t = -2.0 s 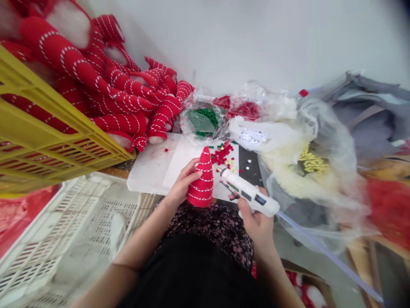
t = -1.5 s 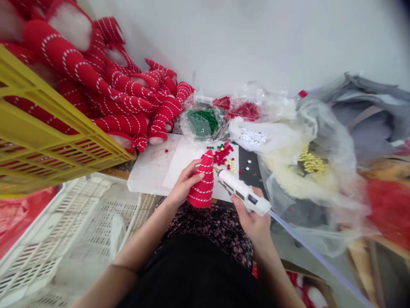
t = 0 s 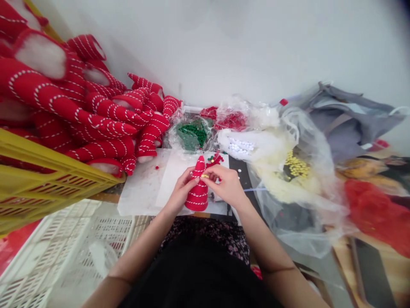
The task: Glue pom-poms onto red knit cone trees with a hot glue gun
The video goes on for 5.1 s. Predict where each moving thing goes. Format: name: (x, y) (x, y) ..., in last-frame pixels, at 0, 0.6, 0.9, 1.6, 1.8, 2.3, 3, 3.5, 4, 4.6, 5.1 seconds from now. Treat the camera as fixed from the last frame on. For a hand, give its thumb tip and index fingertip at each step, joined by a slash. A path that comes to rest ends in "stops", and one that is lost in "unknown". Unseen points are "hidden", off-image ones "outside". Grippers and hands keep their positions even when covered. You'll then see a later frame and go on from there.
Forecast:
small yellow pom-pom: (204, 176) (197, 171) (197, 171) (201, 172) (197, 170) (192, 167) (194, 170) (194, 169) (190, 168) (193, 169) (193, 169)
small yellow pom-pom: hidden (211, 184) (207, 189) (196, 191) (190, 189) (185, 186) stops
small white pom-pom: hidden hidden hidden hidden (239, 171) (231, 173) (211, 186) (237, 182) (269, 176) (274, 185) (279, 194)
left hand: (200, 178)/(200, 169) (195, 175)/(197, 168) (195, 175)/(197, 168) (199, 175)/(195, 167) (195, 174)/(193, 168) (191, 172)/(192, 167) (193, 174)/(192, 166) (193, 174)/(191, 166) (190, 172)/(188, 165) (192, 173)/(190, 164) (193, 172)/(192, 166)
right hand: (201, 177)/(201, 177) (212, 186)/(212, 187) (209, 189)/(207, 191) (216, 182)/(211, 183) (242, 170)/(238, 168) (230, 175)/(229, 173) (213, 193)/(207, 196) (210, 196)/(203, 199) (265, 179)/(264, 180) (205, 196)/(207, 196) (271, 191)/(262, 199)

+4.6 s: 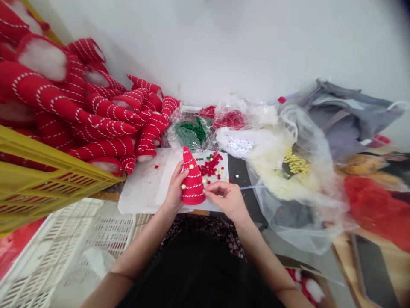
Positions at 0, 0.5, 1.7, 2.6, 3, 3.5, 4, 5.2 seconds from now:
red knit cone tree with white stripes: (192, 181) (194, 182) (202, 179) stops
small yellow pom-pom: (183, 187) (184, 186) hidden hidden hidden hidden (203, 174) (199, 181)
small white pom-pom: (270, 180) (274, 189) hidden hidden hidden hidden hidden (209, 178)
left hand: (190, 170)/(188, 162) (192, 170)/(190, 164) (130, 187)/(119, 192) (121, 211)/(128, 216) (127, 215)/(130, 218) (137, 218)/(138, 224) (200, 162)/(193, 165) (199, 168)/(196, 162)
right hand: (203, 193)/(205, 193) (266, 186)/(258, 195) (223, 174)/(221, 172) (216, 191)/(220, 193) (212, 193)/(215, 193) (234, 177)/(233, 177) (223, 165)/(218, 163) (209, 186)/(207, 186)

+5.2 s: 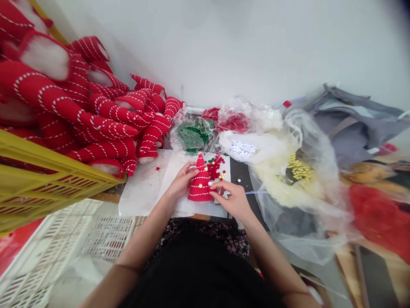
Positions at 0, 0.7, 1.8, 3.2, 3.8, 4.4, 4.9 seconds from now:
red knit cone tree with white stripes: (201, 182) (200, 185) (193, 185) (191, 189) (187, 188) (178, 188) (177, 191)
small yellow pom-pom: (201, 186) (200, 191) (188, 189) (184, 193) (178, 192) (168, 194) (168, 197)
small white pom-pom: (211, 183) (210, 188) (199, 188) (196, 191) (189, 190) (178, 191) (179, 193)
small green pom-pom: hidden hidden (202, 175) (198, 183) (192, 180) (181, 180) (181, 181)
left hand: (201, 172)/(198, 166) (201, 174)/(198, 167) (192, 174)/(191, 166) (189, 176)/(190, 168) (184, 176)/(186, 167) (175, 176)/(174, 168) (172, 178)/(171, 168)
right hand: (211, 191)/(209, 191) (211, 178)/(205, 177) (205, 177)/(203, 174) (203, 188)/(201, 188) (204, 191)/(203, 192) (233, 181)/(232, 186) (193, 197)/(191, 201)

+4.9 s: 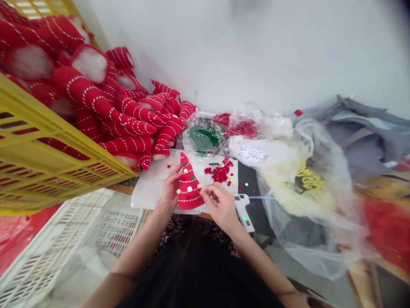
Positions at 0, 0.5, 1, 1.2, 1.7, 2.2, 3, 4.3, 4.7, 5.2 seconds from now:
red knit cone tree with white stripes: (189, 186) (188, 187) (186, 185) (190, 187) (190, 186) (163, 200) (118, 223) stops
red knit cone tree with white stripes: hidden hidden hidden hidden hidden (144, 159) (161, 147) (197, 180) (203, 184) (204, 184)
right hand: (203, 192)/(201, 196) (201, 194)/(201, 196) (232, 189)/(229, 192) (204, 192)/(204, 194) (228, 190)/(227, 193) (290, 185)/(289, 198) (237, 210)/(244, 210) (240, 207)/(233, 211) (233, 213)/(230, 219) (232, 215)/(233, 222)

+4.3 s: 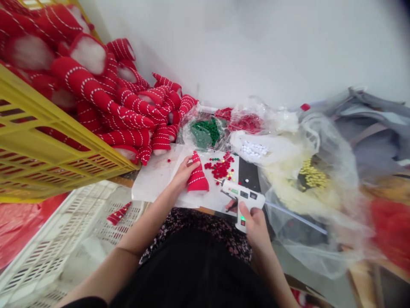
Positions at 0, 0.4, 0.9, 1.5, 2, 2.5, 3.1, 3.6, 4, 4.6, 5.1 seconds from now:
white hot glue gun: (243, 197) (234, 200) (234, 201) (234, 197) (234, 198) (235, 192) (233, 204) (231, 208) (237, 196) (237, 198) (239, 186)
red knit cone tree with white stripes: (197, 175) (202, 178) (203, 178) (204, 180) (204, 180) (201, 181) (208, 181) (208, 181) (208, 183) (208, 184) (204, 184)
left hand: (202, 163)/(196, 159) (211, 165)/(204, 157) (210, 165)/(205, 157) (208, 161)/(204, 159) (205, 162)/(202, 159) (203, 162)/(201, 159) (210, 164)/(204, 159) (210, 164)/(205, 159) (211, 166)/(206, 161) (209, 166)/(205, 161) (205, 166)/(204, 161)
right hand: (238, 202)/(231, 206) (231, 208)/(227, 214) (229, 210)/(230, 216) (230, 204)/(227, 209) (230, 205)/(230, 204) (232, 197)/(226, 211) (229, 212)/(230, 210) (230, 215)/(232, 214) (233, 204)/(235, 200) (234, 205)/(235, 202) (235, 193)/(229, 203)

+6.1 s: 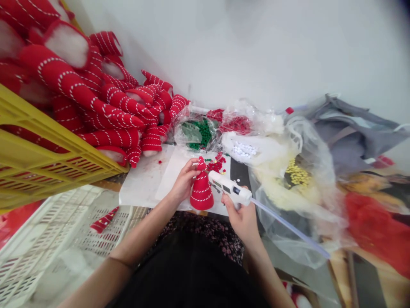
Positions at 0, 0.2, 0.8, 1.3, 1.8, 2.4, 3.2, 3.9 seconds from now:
red knit cone tree with white stripes: (201, 187) (201, 186) (203, 188) (186, 181) (189, 185) (192, 187) (190, 185) (187, 183)
small green pom-pom: hidden hidden hidden hidden (204, 160) (199, 160) (192, 160) (189, 157)
left hand: (202, 173)/(199, 163) (201, 172)/(198, 162) (205, 175)/(203, 164) (186, 166)/(182, 158) (192, 169)/(190, 161) (197, 171)/(196, 162) (192, 169)/(190, 161) (188, 167)/(185, 159)
right hand: (225, 195)/(226, 195) (228, 198)/(231, 195) (226, 193)/(227, 195) (231, 197)/(241, 210) (209, 161)/(204, 160) (199, 162)/(198, 163) (202, 175)/(202, 174) (208, 178)/(205, 178)

